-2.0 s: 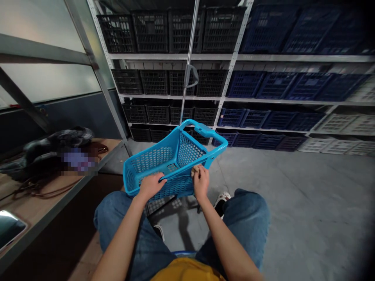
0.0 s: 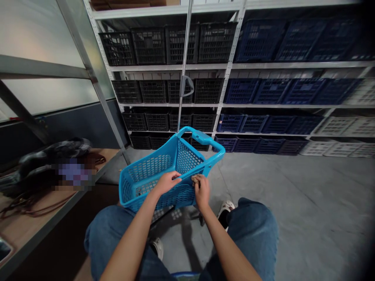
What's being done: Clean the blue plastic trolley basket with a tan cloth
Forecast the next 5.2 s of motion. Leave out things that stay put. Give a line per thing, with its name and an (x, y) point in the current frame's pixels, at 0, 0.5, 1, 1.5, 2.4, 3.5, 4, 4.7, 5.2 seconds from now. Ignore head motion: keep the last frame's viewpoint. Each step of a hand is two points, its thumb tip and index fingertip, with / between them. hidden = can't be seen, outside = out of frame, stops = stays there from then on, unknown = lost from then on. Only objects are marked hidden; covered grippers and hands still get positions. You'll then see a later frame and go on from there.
tan cloth: (195, 180) (190, 185) (192, 186) (190, 187) (195, 183) (207, 171) (207, 173) (204, 180) (205, 175)
left hand: (181, 180)/(182, 177) (179, 177)/(181, 177) (179, 178)/(181, 177) (180, 178)/(181, 178) (179, 178)/(181, 178) (196, 178)/(195, 169) (202, 170)/(198, 171) (200, 171)/(199, 172) (199, 172)/(199, 173)
right hand: (197, 182)/(194, 179) (190, 189)/(184, 186) (190, 189)/(186, 186) (192, 189)/(187, 184) (197, 186)/(194, 183) (208, 178)/(206, 173) (208, 179)/(206, 176) (209, 178)/(207, 177) (205, 179)/(206, 176)

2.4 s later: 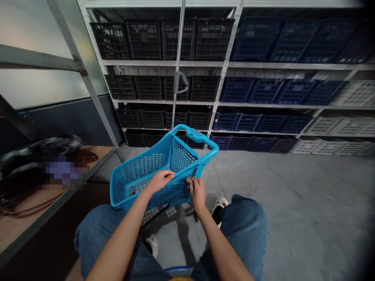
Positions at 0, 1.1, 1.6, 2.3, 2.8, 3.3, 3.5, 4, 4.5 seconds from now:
tan cloth: (190, 181) (202, 169) (202, 171) (199, 178) (200, 173) (200, 177) (200, 178) (199, 178) (197, 182)
left hand: (174, 176)/(176, 176) (191, 175)/(190, 167) (197, 168)/(193, 169) (195, 169)/(194, 169) (194, 170)/(194, 171) (194, 170)/(194, 170) stops
right hand: (191, 184)/(189, 181) (203, 176)/(201, 171) (202, 177)/(201, 173) (204, 176)/(202, 174) (200, 177)/(200, 173) unknown

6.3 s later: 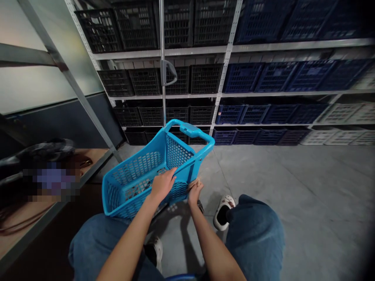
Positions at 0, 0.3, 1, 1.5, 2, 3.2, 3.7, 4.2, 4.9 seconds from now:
tan cloth: (193, 183) (190, 174) (188, 188) (187, 194) (192, 170) (186, 176) (185, 174) stops
right hand: (194, 184)/(194, 181) (190, 177)/(190, 173) (192, 189)/(190, 185) (191, 192)/(191, 190) (195, 174)/(195, 170) (191, 181)/(189, 170) (188, 179)/(192, 167) stops

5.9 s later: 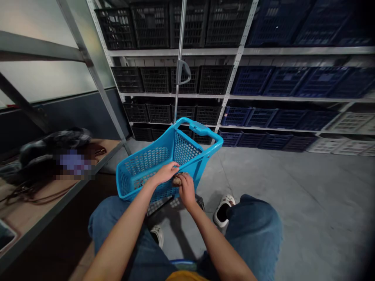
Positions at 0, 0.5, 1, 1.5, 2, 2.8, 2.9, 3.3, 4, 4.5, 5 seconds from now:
tan cloth: (177, 181) (171, 181) (173, 179) (179, 177) (180, 177) (166, 178) (166, 179) (199, 163) (180, 174) (175, 184) (175, 185)
blue plastic trolley basket: (167, 162) (166, 161) (165, 160) (171, 160) (171, 160) (168, 162) (168, 163) (169, 163) (180, 162) stops
left hand: (177, 169)/(178, 168) (162, 176)/(164, 176) (160, 177)/(162, 178) (166, 176)/(167, 177) (166, 176)/(168, 177) (163, 179)/(164, 181) (162, 179)/(163, 182) (162, 180)/(163, 181) (171, 178)/(173, 178) stops
right hand: (184, 185)/(179, 176) (178, 183)/(173, 175) (179, 181)/(174, 174) (187, 178)/(185, 172) (187, 176)/(185, 171) (170, 179)/(167, 173) (168, 179)/(166, 174) (200, 162)/(199, 157) (181, 179)/(178, 175) (179, 188)/(175, 183) (179, 187)/(175, 182)

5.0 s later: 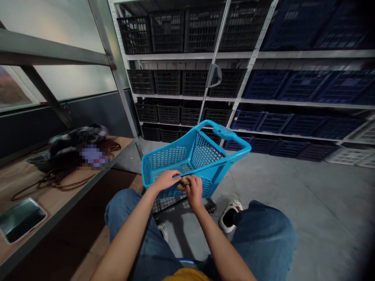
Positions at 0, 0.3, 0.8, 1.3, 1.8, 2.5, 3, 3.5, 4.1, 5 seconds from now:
tan cloth: (184, 183) (182, 196) (185, 193) (193, 184) (194, 184) (206, 183) (209, 184) (211, 187) (208, 189) (186, 194)
right hand: (188, 186)/(184, 181) (186, 195)/(182, 193) (187, 197)/(182, 192) (198, 190)/(194, 183) (200, 188)/(197, 184) (206, 183)/(205, 181) (208, 186)/(206, 185) (211, 187)/(210, 186) (209, 192)/(207, 190) (189, 198)/(187, 196)

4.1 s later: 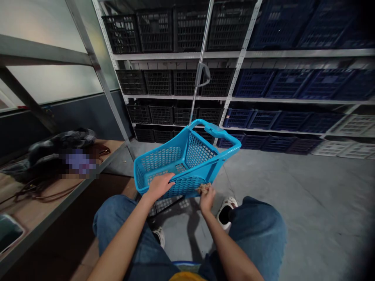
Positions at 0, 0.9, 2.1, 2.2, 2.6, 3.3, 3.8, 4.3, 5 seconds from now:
tan cloth: (203, 189) (181, 195) (202, 180) (200, 189) (201, 178) (191, 193) (184, 188) (182, 181) (182, 192)
left hand: (174, 183)/(175, 176) (174, 183)/(174, 177) (174, 183)/(175, 176) (175, 183)/(175, 176) (175, 183)/(175, 176) (175, 183)/(175, 173) (167, 187)/(171, 175) (168, 187)/(172, 175) (170, 186)/(172, 174)
right hand: (203, 192)/(202, 190) (184, 199)/(181, 197) (203, 188)/(201, 184) (200, 193)/(198, 190) (200, 186)/(198, 183) (193, 197)/(189, 194) (183, 196)/(178, 192) (180, 191)/(176, 185) (181, 200)/(175, 194)

